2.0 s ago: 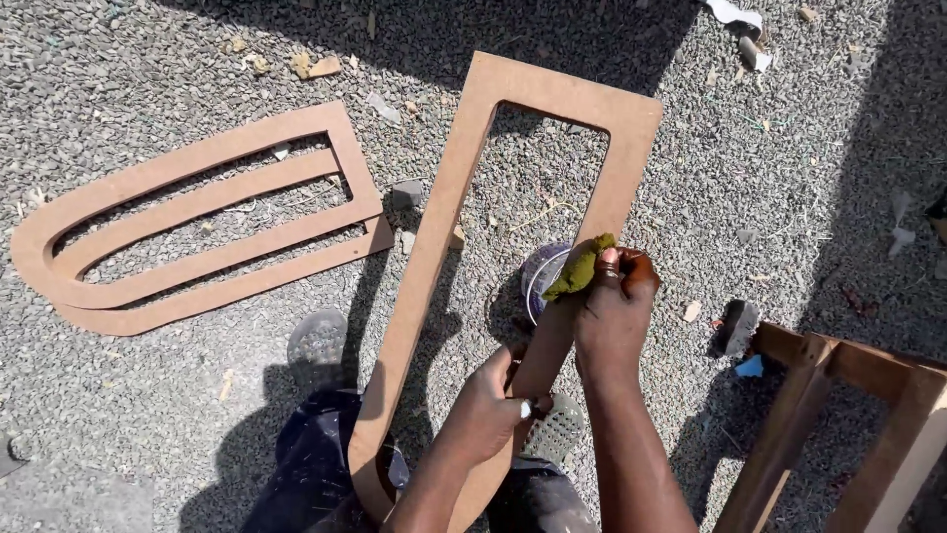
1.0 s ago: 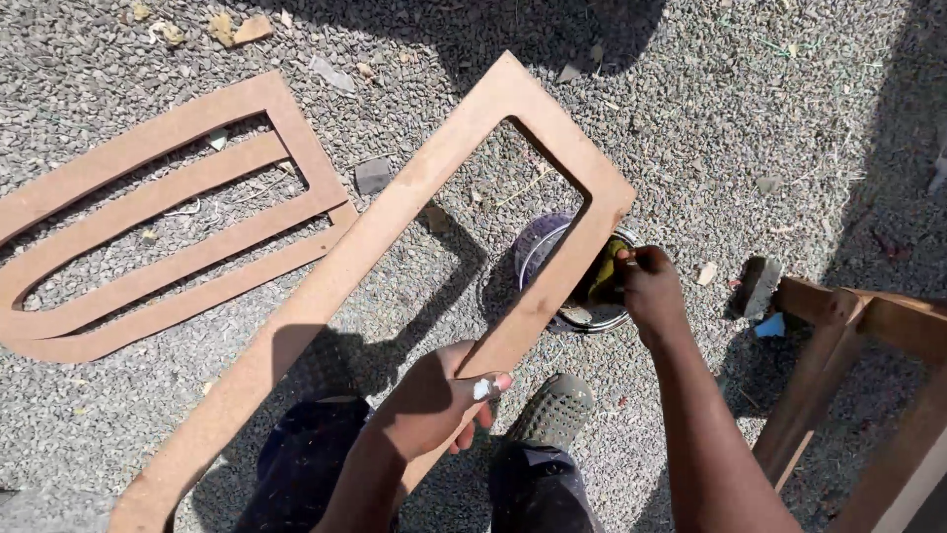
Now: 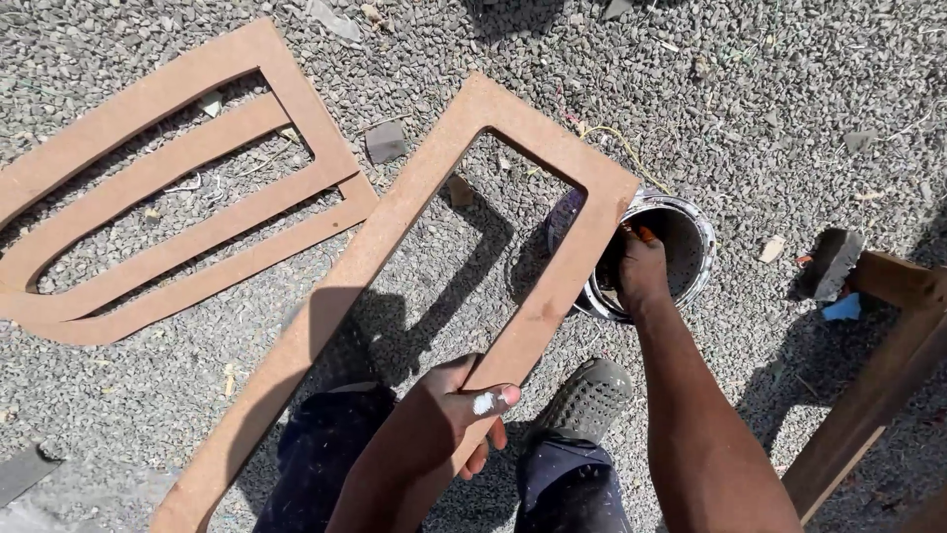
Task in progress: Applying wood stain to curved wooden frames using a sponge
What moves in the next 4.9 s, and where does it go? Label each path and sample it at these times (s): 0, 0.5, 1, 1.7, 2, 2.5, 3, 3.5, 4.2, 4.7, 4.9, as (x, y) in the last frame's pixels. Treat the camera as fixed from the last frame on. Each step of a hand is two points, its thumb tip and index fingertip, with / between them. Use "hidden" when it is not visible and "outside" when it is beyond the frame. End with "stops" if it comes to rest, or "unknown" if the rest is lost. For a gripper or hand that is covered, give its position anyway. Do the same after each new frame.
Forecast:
yellow-green sponge: hidden hidden (616, 273) (652, 274) (669, 247) (614, 236) (591, 270) (671, 210) (703, 199) (675, 166) (752, 230)
arched wooden frame: (392, 333) (394, 345) (398, 350) (389, 346) (392, 347) (391, 340) (393, 333) (432, 333) (435, 313) (440, 312) (437, 304)
left hand: (511, 392)/(514, 396) (506, 394)/(510, 400) (509, 397)/(510, 404) (522, 405)/(516, 401) (528, 418)/(515, 406) (511, 421)/(506, 395) (506, 420)/(504, 394) (518, 426)/(509, 395) (517, 412)/(508, 365) (510, 409)/(499, 377) (519, 408)/(509, 372)
right hand: (625, 229)/(617, 225) (631, 227)/(621, 231) (625, 279)/(620, 271) (656, 277)/(663, 269) (676, 275)/(685, 242) (628, 272)/(620, 223) (627, 322)/(587, 276) (663, 229)/(678, 222) (685, 223)/(715, 212) (672, 191)/(679, 186) (743, 236)/(757, 249)

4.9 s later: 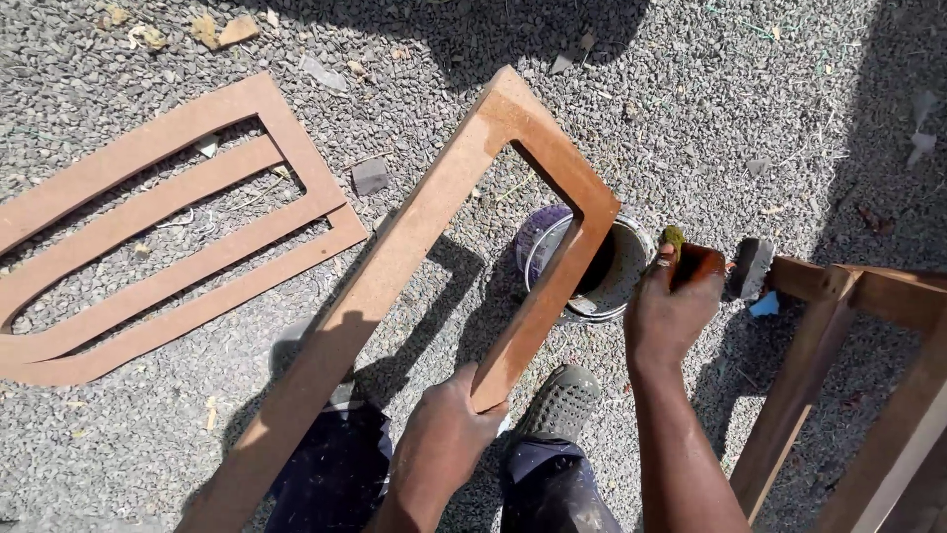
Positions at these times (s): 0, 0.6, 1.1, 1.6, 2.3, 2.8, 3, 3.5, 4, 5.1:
yellow-green sponge: (672, 241) (412, 272) (597, 253) (519, 339) (560, 126) (435, 244) (519, 132) (501, 144) (505, 116) (584, 80)
arched wooden frame: (414, 329) (426, 346) (432, 349) (429, 352) (421, 363) (427, 360) (430, 364) (432, 359) (447, 359) (512, 321)
left hand: (498, 416)/(485, 386) (513, 427)/(497, 432) (515, 431)/(502, 401) (514, 427)/(503, 399) (521, 432)/(504, 397) (521, 440)/(507, 414) (527, 436)/(509, 404) (528, 431)/(513, 408) (538, 434)/(525, 411) (393, 405)/(380, 383)
right hand: (666, 246)/(678, 256) (454, 323)/(421, 295) (612, 283)/(598, 257) (540, 371)/(514, 347) (561, 153)/(557, 145) (470, 282)/(436, 259) (527, 152)/(523, 136) (504, 170)/(497, 151) (512, 126)/(525, 118) (603, 105)/(603, 86)

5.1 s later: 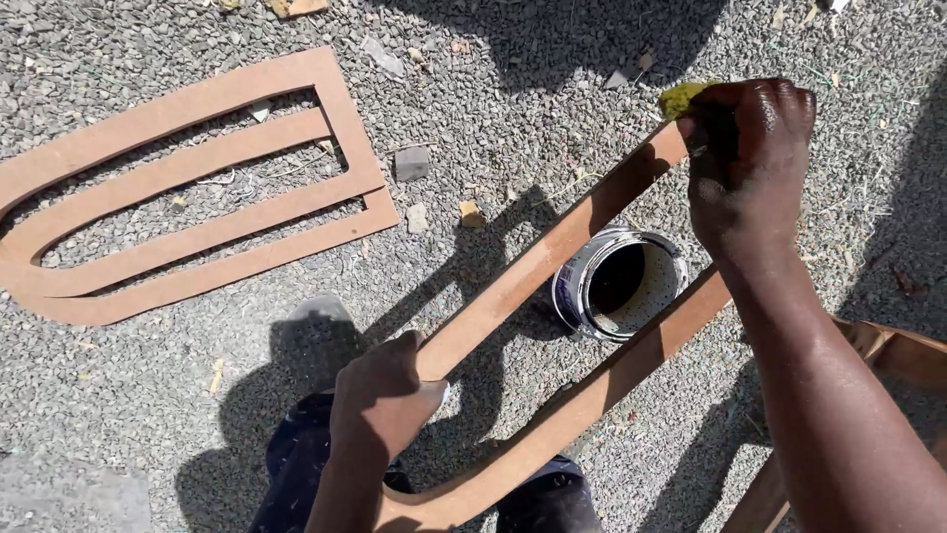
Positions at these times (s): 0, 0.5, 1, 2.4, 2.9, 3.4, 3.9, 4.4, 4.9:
yellow-green sponge: (682, 99) (701, 140) (752, 243) (619, 174) hidden hidden hidden hidden hidden
arched wooden frame: (555, 326) (578, 348) (565, 308) (473, 276) (448, 210) (457, 230) (484, 265) (485, 277) (482, 268)
left hand: (427, 388)/(415, 364) (442, 396)/(436, 353) (452, 381)/(451, 381) (504, 400)/(499, 409) (424, 336)/(404, 326) (414, 323)/(404, 334) (407, 314)/(427, 342) stops
right hand: (695, 126)/(701, 107) (704, 165)/(704, 147) (767, 261)/(809, 264) (623, 178)/(626, 170) (599, 263)/(607, 263) (611, 275)/(599, 272) (611, 264)/(603, 265) (615, 271)/(609, 267) (620, 280)/(615, 273)

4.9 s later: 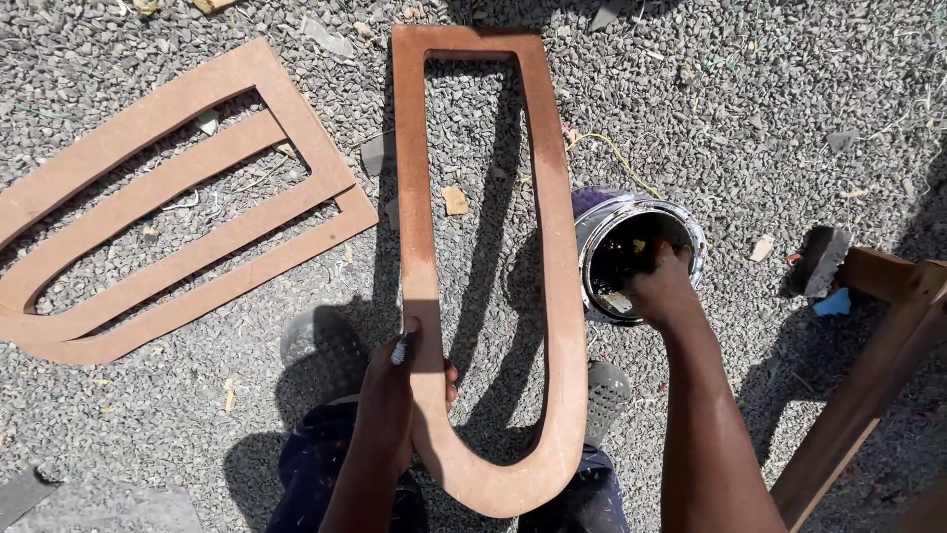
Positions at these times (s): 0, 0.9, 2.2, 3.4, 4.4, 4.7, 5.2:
yellow-green sponge: hidden (586, 275) (417, 138) (429, 412) (511, 327) (547, 151) (535, 164)
arched wooden frame: (485, 266) (473, 249) (486, 245) (445, 243) (462, 237) stops
left hand: (405, 325)/(439, 346) (379, 349)/(423, 333) (413, 346)/(446, 329) (367, 387)/(446, 361) (377, 391)/(425, 388) (374, 391)/(417, 383) (369, 388)/(412, 367)
right hand: (644, 253)/(639, 244) (606, 261)/(589, 237) (424, 142)/(434, 133) (442, 441)/(444, 411) (518, 344)/(519, 332) (554, 160)/(550, 154) (547, 171)/(546, 162)

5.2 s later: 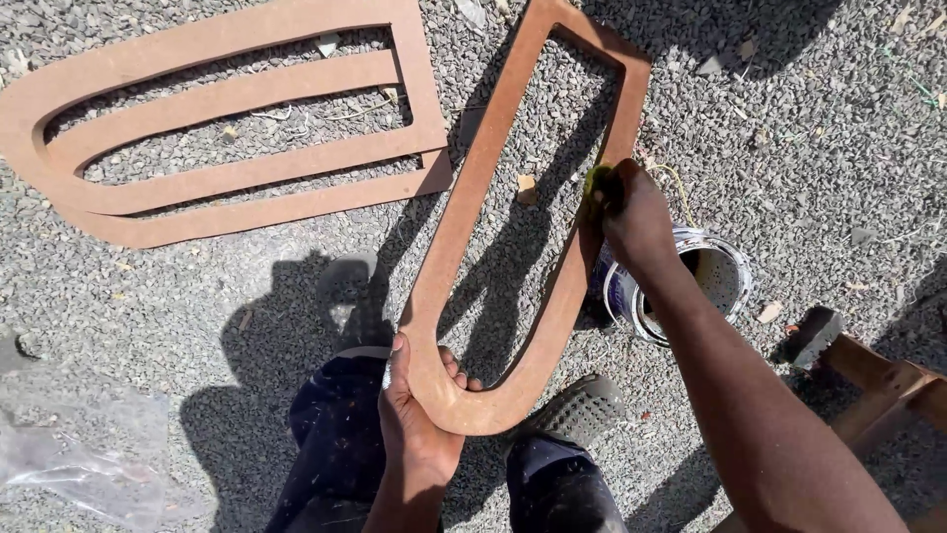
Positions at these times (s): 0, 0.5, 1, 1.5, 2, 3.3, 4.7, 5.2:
yellow-green sponge: (599, 185) (467, 438) outside outside outside outside outside (670, 512)
arched wooden frame: (527, 219) outside hidden hidden outside outside hidden hidden
left hand: (396, 340)/(433, 333) (400, 392)/(464, 382) outside outside outside outside outside (525, 410)/(531, 402)
right hand: (609, 194)/(608, 187) (468, 448)/(482, 434) outside outside outside outside outside (688, 517)/(671, 476)

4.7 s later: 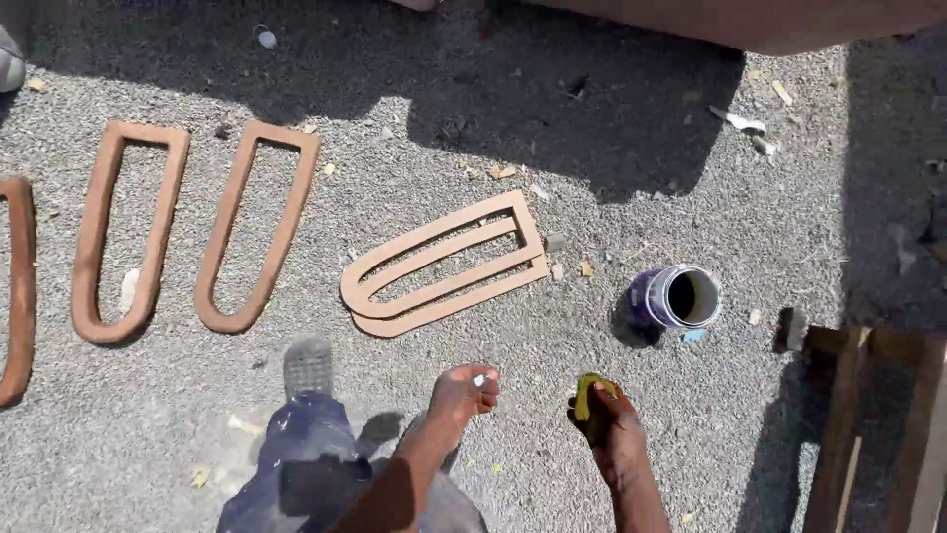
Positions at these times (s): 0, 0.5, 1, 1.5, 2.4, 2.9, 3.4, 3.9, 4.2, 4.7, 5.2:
yellow-green sponge: (590, 400) (665, 371) (654, 301) (648, 271) (613, 260) (689, 284) (656, 311) hidden hidden hidden hidden
arched wooden frame: (444, 255) (444, 255) (444, 255) (444, 255) (472, 255) (638, 194) (619, 261) (643, 268) (649, 260) (655, 252) (656, 249)
left hand: (492, 379)/(494, 374) (562, 359)/(567, 360) (595, 289)/(591, 297) (574, 307)/(569, 316) (500, 299)/(491, 284) (633, 199)/(625, 219) (622, 242)/(629, 269) (634, 281)/(645, 302) (645, 279)/(655, 300) (651, 273)/(661, 300) (648, 276)/(662, 296)
right hand: (600, 388)/(591, 378) (669, 362)/(660, 359) (657, 300)/(660, 300) (643, 268)/(643, 267) (617, 254)/(610, 256) (696, 281)/(696, 279) (659, 316)/(660, 317) (674, 309)/(670, 316) (678, 295)/(677, 291) (687, 296)/(678, 296) (690, 296)/(687, 305)

